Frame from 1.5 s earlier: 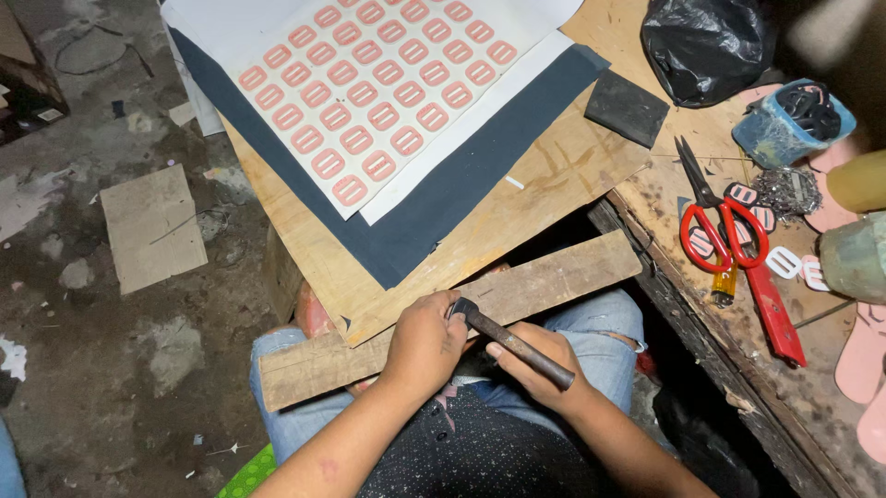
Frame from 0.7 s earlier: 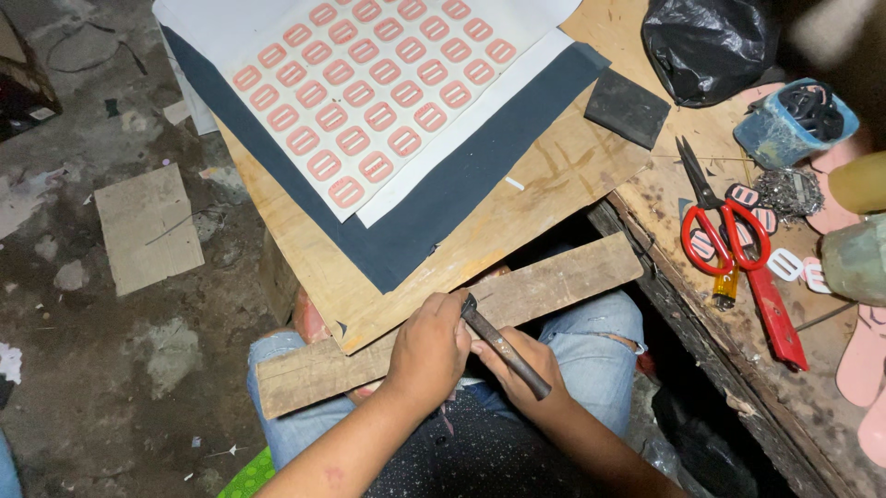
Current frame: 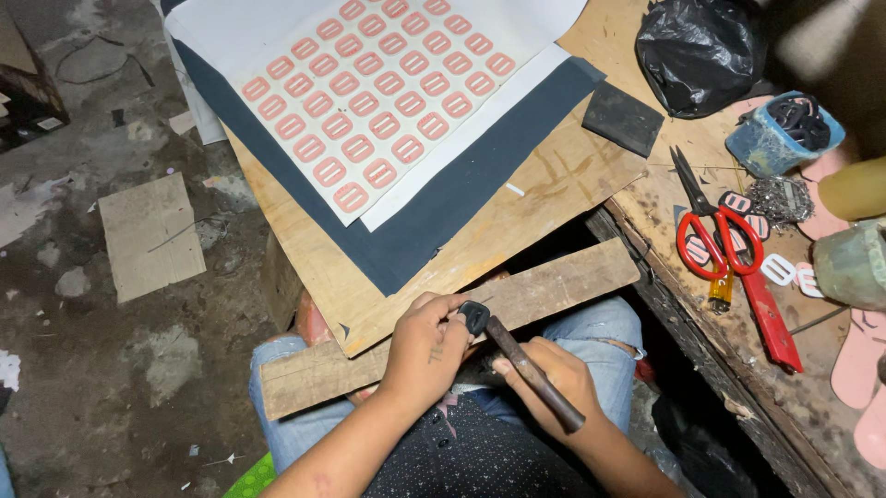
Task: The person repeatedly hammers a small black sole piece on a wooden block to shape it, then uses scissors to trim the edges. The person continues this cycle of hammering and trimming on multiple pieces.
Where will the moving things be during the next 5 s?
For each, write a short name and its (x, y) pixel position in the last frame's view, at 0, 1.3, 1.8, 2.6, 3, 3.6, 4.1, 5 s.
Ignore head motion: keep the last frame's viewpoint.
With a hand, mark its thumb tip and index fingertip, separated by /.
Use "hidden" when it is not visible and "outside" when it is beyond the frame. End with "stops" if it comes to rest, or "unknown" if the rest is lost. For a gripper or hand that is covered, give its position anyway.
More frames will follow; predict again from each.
hammer with wooden handle: (530, 371) (539, 394) (542, 322) (507, 349) (520, 338) (510, 324) (496, 343) (549, 342)
small black and pink buckle piece: (473, 317) (485, 360) (459, 326) stops
left hand: (459, 316)/(466, 301) (469, 357)/(472, 355) (465, 358)/(449, 345) (459, 350)/(442, 316) (458, 349)/(445, 317) (458, 348)/(444, 316) (457, 351)/(444, 315) (438, 322)/(440, 307)
right hand: (499, 365)/(510, 365) (497, 393)/(515, 390) (535, 342)/(538, 312) (499, 362)/(483, 316) (512, 352)/(495, 306) (507, 338)/(489, 295) (479, 350)/(471, 315) (524, 361)/(523, 335)

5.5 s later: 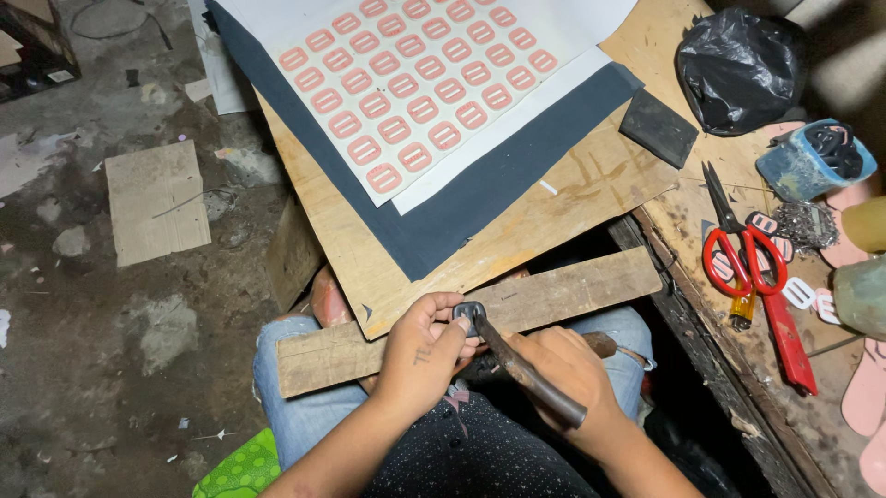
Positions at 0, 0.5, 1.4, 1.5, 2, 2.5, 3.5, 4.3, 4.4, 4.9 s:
hammer with wooden handle: (533, 369) (539, 362) (539, 369) (533, 371) (551, 342) (521, 330) (511, 324) (562, 346) (553, 350) (538, 364)
small black and pink buckle piece: (468, 320) (474, 333) (489, 351) (490, 338) (478, 329) (475, 329) (473, 330) (467, 333) (465, 338) (467, 345)
left hand: (463, 323)/(464, 302) (465, 340)/(473, 324) (479, 347)/(487, 335) (477, 336)/(483, 325) (471, 359)/(471, 344) (477, 355)/(475, 338) (475, 357)/(476, 340) (465, 335)/(470, 318) (466, 341)/(469, 326) (467, 350)/(474, 338)
right hand: (513, 371)/(508, 334) (524, 377)/(511, 341) (515, 372)/(503, 344) (512, 382)/(513, 358) (536, 363)/(543, 327) (505, 343)/(505, 316) (496, 335)/(491, 312) (538, 370)/(540, 342) (527, 370)/(527, 345) (506, 373)/(509, 357)

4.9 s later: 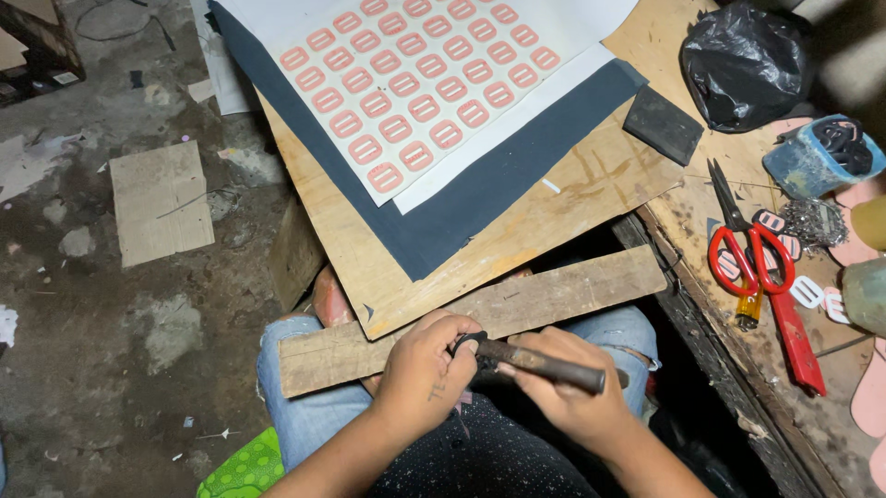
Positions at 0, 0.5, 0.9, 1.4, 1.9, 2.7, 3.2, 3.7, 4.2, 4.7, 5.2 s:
hammer with wooden handle: (541, 364) (537, 386) (538, 377) (540, 396) (545, 389) (532, 393) (551, 401) (556, 341) (520, 340) (532, 340) (525, 343)
small black and pink buckle piece: (469, 344) (474, 340) (481, 343) (482, 334) (485, 346) (484, 354) (506, 352) (481, 315) stops
left hand: (469, 350)/(476, 338) (470, 342)/(476, 328) (472, 337)/(479, 327) (474, 328)/(476, 306) (474, 352)/(488, 339) (484, 359)/(492, 348) (504, 359)/(497, 333) (482, 351)/(482, 324) (477, 340)/(466, 306) stops
right hand: (508, 373)/(512, 357) (504, 387)/(513, 369) (502, 380)/(511, 364) (502, 393)/(519, 383) (512, 396)/(527, 377) (508, 383)/(521, 373) (528, 399)/(544, 390) (550, 365)/(555, 339) (528, 355)/(505, 312) (528, 358)/(513, 313) (528, 366)/(506, 325)

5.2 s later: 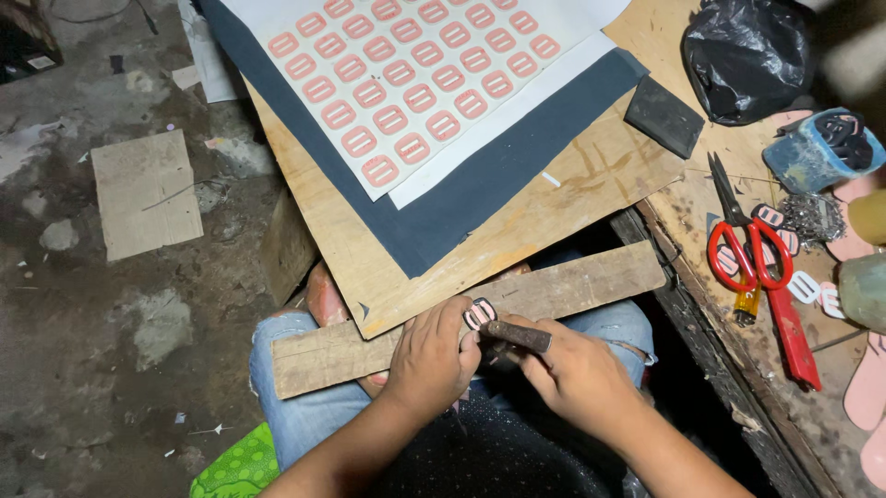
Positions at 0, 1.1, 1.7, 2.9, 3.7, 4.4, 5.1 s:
hammer with wooden handle: (523, 339) (531, 334) (523, 330) (542, 334) stops
small black and pink buckle piece: (479, 314) (476, 323) (479, 317) (482, 341) (853, 154) hidden hidden
small black and pink buckle piece: hidden hidden hidden hidden hidden (756, 220) (441, 348)
left hand: (471, 340)/(464, 299) (479, 343)/(471, 315) (481, 348)/(475, 333) (470, 342)/(475, 340) (450, 335)/(444, 314) (437, 343)/(431, 323) (440, 353)/(443, 331)
right hand: (526, 362)/(503, 321) (516, 351)/(515, 312) (521, 339)/(521, 295) (497, 345)/(496, 335) (878, 120)/outside (743, 210)/(763, 197) (591, 298)/(604, 277)

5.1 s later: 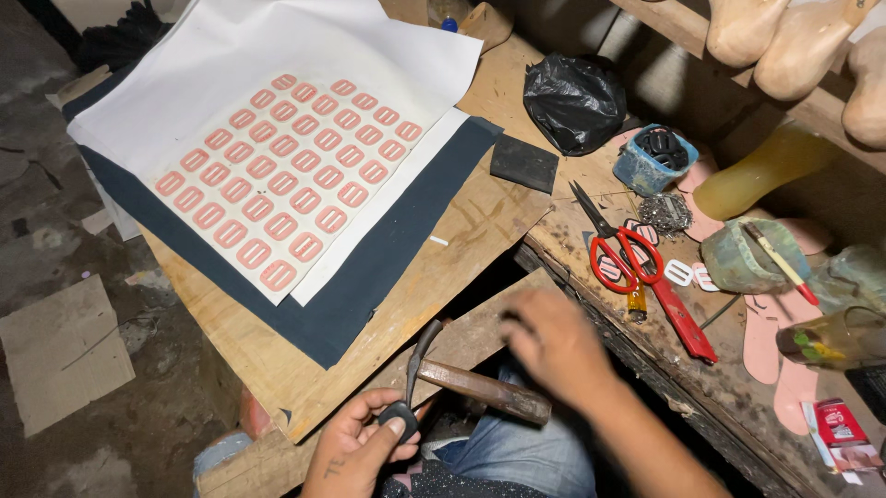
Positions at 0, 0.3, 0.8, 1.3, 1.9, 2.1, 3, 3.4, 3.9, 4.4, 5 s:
small black and pink buckle piece: (397, 421) (393, 414) (366, 383) (361, 358) (373, 371) (376, 374) (363, 367) (371, 360) stops
red-handled scissors: (612, 238) (610, 236) (631, 221) (451, 403) (457, 417) stops
left hand: (396, 426)/(397, 402) (384, 423)/(374, 384) (360, 396)/(356, 372) (351, 365)/(350, 343) (355, 374)/(370, 354) (359, 377)/(373, 358) (349, 377)/(353, 351) (366, 375)/(362, 357) (345, 364)/(358, 364) (349, 362)/(372, 367) (351, 363)/(358, 373)
right hand: (510, 331)/(513, 309) (608, 253)/(634, 239) (630, 230)/(623, 236) (488, 421)/(458, 437) (490, 420)/(472, 450) (484, 426)/(471, 454) (476, 447)/(481, 447) (474, 436)/(465, 448) (483, 416)/(470, 450) (473, 447)/(486, 442) (470, 450)/(484, 443)

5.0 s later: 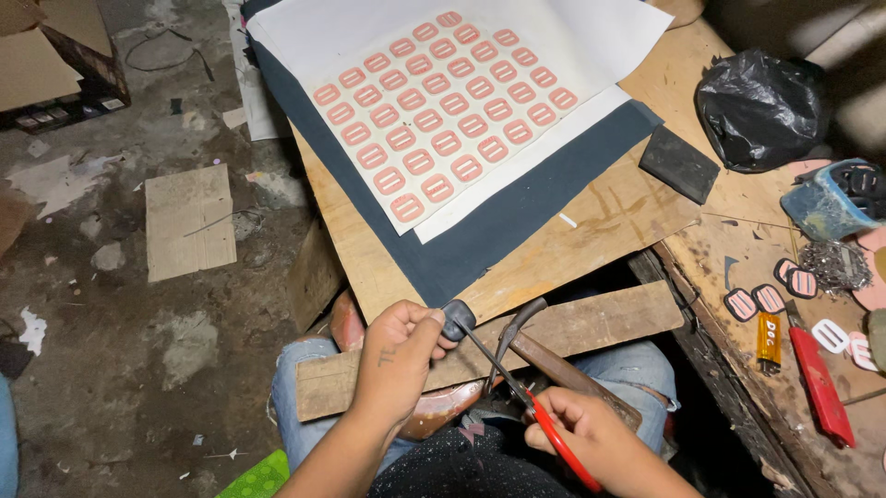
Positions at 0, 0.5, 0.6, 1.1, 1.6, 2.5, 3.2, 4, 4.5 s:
right hand: (525, 436)/(540, 436) (544, 422)/(529, 436) (548, 417)/(533, 435) (539, 414)/(526, 435) (530, 416)/(522, 431) (525, 428)/(516, 435) (546, 430)/(527, 451) (538, 435)/(535, 447) (542, 441)/(529, 444)

